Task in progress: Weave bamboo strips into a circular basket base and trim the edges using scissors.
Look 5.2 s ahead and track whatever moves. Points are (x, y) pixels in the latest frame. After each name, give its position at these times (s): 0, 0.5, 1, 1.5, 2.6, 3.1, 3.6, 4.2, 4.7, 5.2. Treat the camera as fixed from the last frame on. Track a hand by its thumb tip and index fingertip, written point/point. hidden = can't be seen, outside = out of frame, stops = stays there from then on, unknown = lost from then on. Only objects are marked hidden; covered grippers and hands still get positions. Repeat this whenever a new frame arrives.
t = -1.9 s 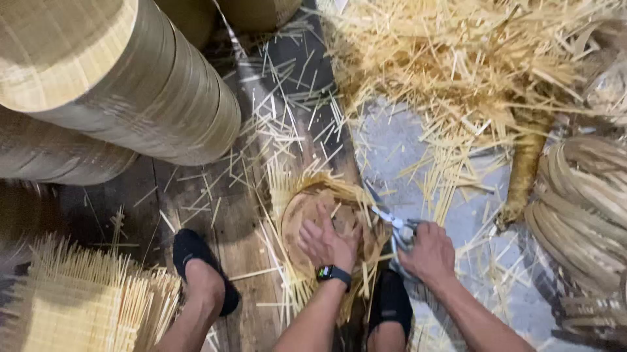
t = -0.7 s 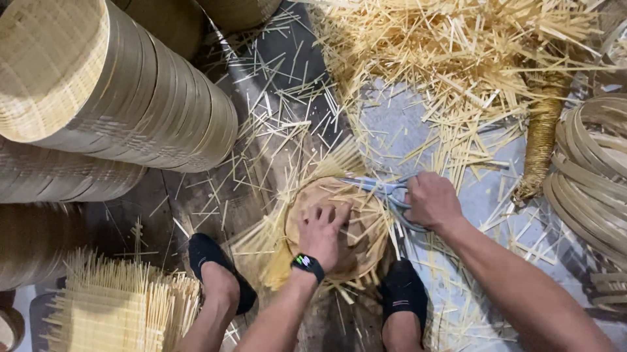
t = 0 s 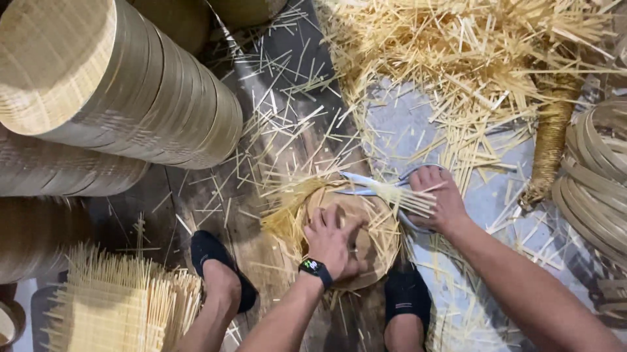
large metal scissors: (389, 191) (388, 190) (392, 192) (395, 195) (387, 196) (368, 194) (448, 173) (497, 143) (471, 184) (471, 184)
round woven bamboo tray: (346, 233) (342, 230) (338, 229) (336, 232) (337, 235) (335, 240) (337, 241) (339, 246) (346, 246) (347, 248)
round wooden mold with handle: (349, 235) (345, 232) (340, 231) (338, 232) (338, 236) (337, 241) (339, 241) (340, 248) (347, 248) (347, 249)
left hand: (361, 265)/(362, 217) (343, 268)/(361, 229) (356, 250)/(317, 197) (343, 255)/(333, 198) (357, 260)/(350, 219) (340, 247)/(361, 238) (371, 263)/(365, 220) (326, 202)/(320, 198) (347, 196)/(339, 191) (334, 184)/(328, 188)
right hand: (410, 206)/(417, 183) (409, 200)/(413, 190) (409, 202)/(412, 184) (417, 206)/(424, 195) (411, 208)/(411, 191) (415, 200)/(415, 188) (434, 175)/(454, 191) (481, 157)/(500, 169) (390, 237)/(392, 228) (387, 245)/(392, 232)

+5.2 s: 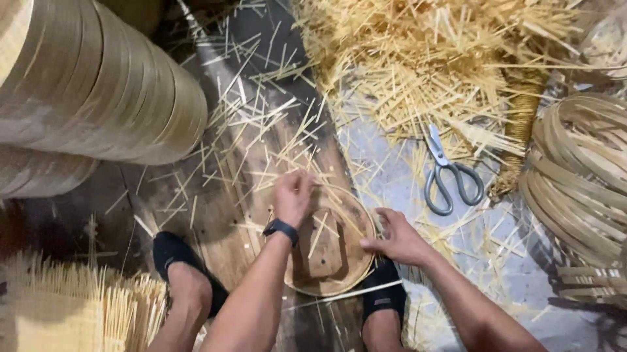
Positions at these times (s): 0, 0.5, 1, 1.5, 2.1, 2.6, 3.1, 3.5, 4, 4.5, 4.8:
round woven bamboo tray: (326, 241) (320, 236) (322, 230) (316, 217) (316, 203) (306, 204) (257, 213) (308, 210) (315, 209) outside outside
round wooden mold with handle: (326, 242) (322, 235) (323, 228) (317, 215) (335, 208) (349, 225) (351, 215) (343, 215) (332, 215) (322, 215) (322, 215)
left hand: (310, 175)/(305, 180) (277, 221)/(270, 219) (292, 262)/(299, 256) (315, 259)/(322, 256) (288, 254)/(281, 220) (272, 201)/(277, 188) (182, 227)/(203, 220) (267, 252)/(268, 241) (290, 271)/(304, 251) outside/(1, 115) outside
right hand: (366, 235)/(370, 221) (410, 200)/(409, 190) (374, 238)/(368, 237) (362, 238)/(359, 239) (339, 218)/(348, 197) (372, 220)/(360, 204) (390, 224)/(369, 208) (372, 254)/(365, 245) (377, 265)/(382, 257) (443, 235)/(457, 223) (434, 239)/(442, 226)

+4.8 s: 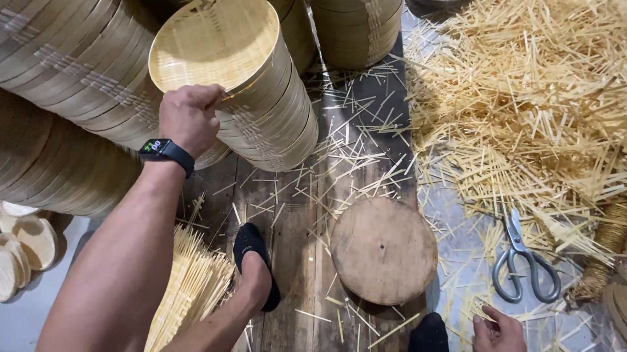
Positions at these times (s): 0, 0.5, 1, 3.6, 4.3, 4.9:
square woven bamboo mat: (181, 284) (181, 284) (181, 284) (202, 275) (389, 233) (390, 232)
left hand: (213, 103)/(222, 89) (206, 106)/(221, 92) (205, 303)/(188, 276) outside/(166, 319) (365, 262)/(345, 240) (360, 256)/(339, 232)
right hand: (476, 319)/(487, 310) (463, 319)/(470, 310) (414, 326)/(417, 311) (432, 314)/(434, 303) (460, 289)/(459, 292) (427, 263)/(446, 245)

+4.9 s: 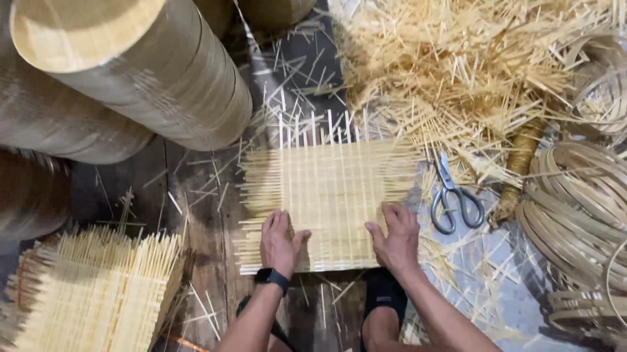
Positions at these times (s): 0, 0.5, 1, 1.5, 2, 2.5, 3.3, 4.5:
thin bamboo hoop: hidden hidden hidden hidden outside (465, 126) (337, 237) (332, 255)
left hand: (307, 230)/(284, 209) (319, 242)/(314, 214) (324, 256)/(335, 215) (330, 263)/(335, 219) (329, 262)/(331, 216) (342, 187)/(358, 175) (299, 229)/(314, 215) (260, 206)/(255, 231)
right hand: (368, 223)/(383, 203) (369, 221)/(383, 201) (335, 198)/(340, 152) (346, 191)/(352, 153) (624, 319)/outside (569, 205)/(548, 202) (352, 251)/(343, 229) (410, 174)/(392, 197)

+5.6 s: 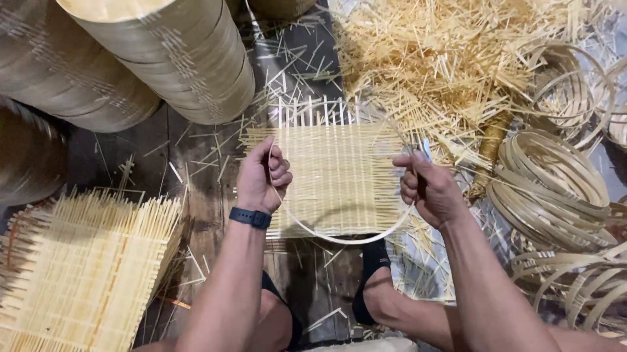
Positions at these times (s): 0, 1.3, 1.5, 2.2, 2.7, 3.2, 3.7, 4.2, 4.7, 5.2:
square woven bamboo mat: (326, 179) (326, 179) (326, 179) (326, 179) (334, 163) (335, 175) (328, 178) (328, 185) (325, 183) (332, 156)
thin bamboo hoop: (341, 176) (328, 180) (329, 181) (329, 181) (336, 170) (335, 178) (328, 182) (328, 189) (325, 187) (332, 158)
left hand: (269, 138)/(274, 154) (282, 182)/(277, 180) (283, 183)/(278, 182) (282, 182)/(277, 181) (327, 128)/(327, 129) (329, 132)/(328, 137) (323, 130)/(318, 143) (317, 132)/(312, 141) (295, 140)/(294, 151) (327, 139)/(307, 140)
right hand: (420, 151)/(398, 162) (372, 174)/(377, 171) (374, 175)/(379, 171) (372, 172)/(376, 170) (311, 225)/(313, 189) (339, 137)/(340, 130) (350, 131)/(353, 145) (340, 132)/(340, 137) (318, 125)/(323, 131) (485, 168)/(489, 167)

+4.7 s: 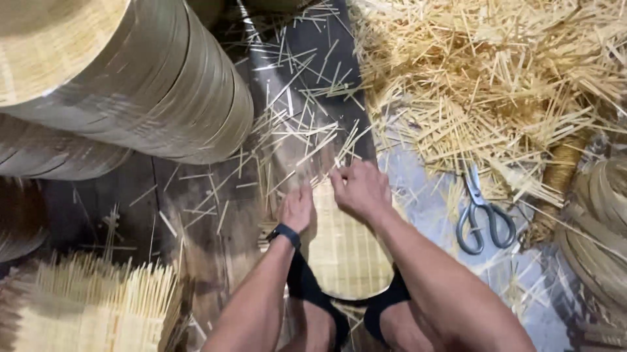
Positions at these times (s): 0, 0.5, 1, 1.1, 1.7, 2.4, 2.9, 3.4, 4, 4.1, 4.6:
large metal scissors: (480, 208) (480, 208) (479, 199) (476, 206) (472, 266) (419, 222) (421, 222) (426, 223) (424, 222) (408, 220) (408, 219)
round wooden mold with handle: hidden hidden (336, 229) (340, 233) (357, 251) (364, 254) (363, 258) (357, 252) (353, 252) (356, 255) (352, 264)
square woven bamboo mat: (345, 237) (349, 219) (325, 224) (329, 229) (350, 246) (356, 246) (356, 249) (348, 243) (345, 247) (348, 251) (342, 257)
thin bamboo hoop: (345, 242) (352, 230) (336, 231) (339, 235) (355, 251) (361, 254) (361, 258) (353, 250) (349, 252) (354, 255) (350, 264)
left hand: (305, 175)/(305, 181) (345, 210)/(317, 204) (323, 275)/(312, 257) (346, 251)/(309, 226) (357, 288)/(369, 222) (367, 264)/(345, 217) (361, 275)/(357, 221) (365, 270)/(359, 233) (376, 264)/(324, 223) (379, 270)/(329, 224) (365, 292)/(341, 226)
right hand: (333, 169)/(340, 170) (593, 279)/(596, 266) (466, 232)/(485, 220) (463, 230)/(488, 215) (451, 269)/(468, 270) (422, 241)/(445, 230) (432, 236)/(443, 226) (436, 235)/(446, 227) (431, 236)/(441, 223) (422, 234)/(434, 217) (429, 233)/(433, 222)

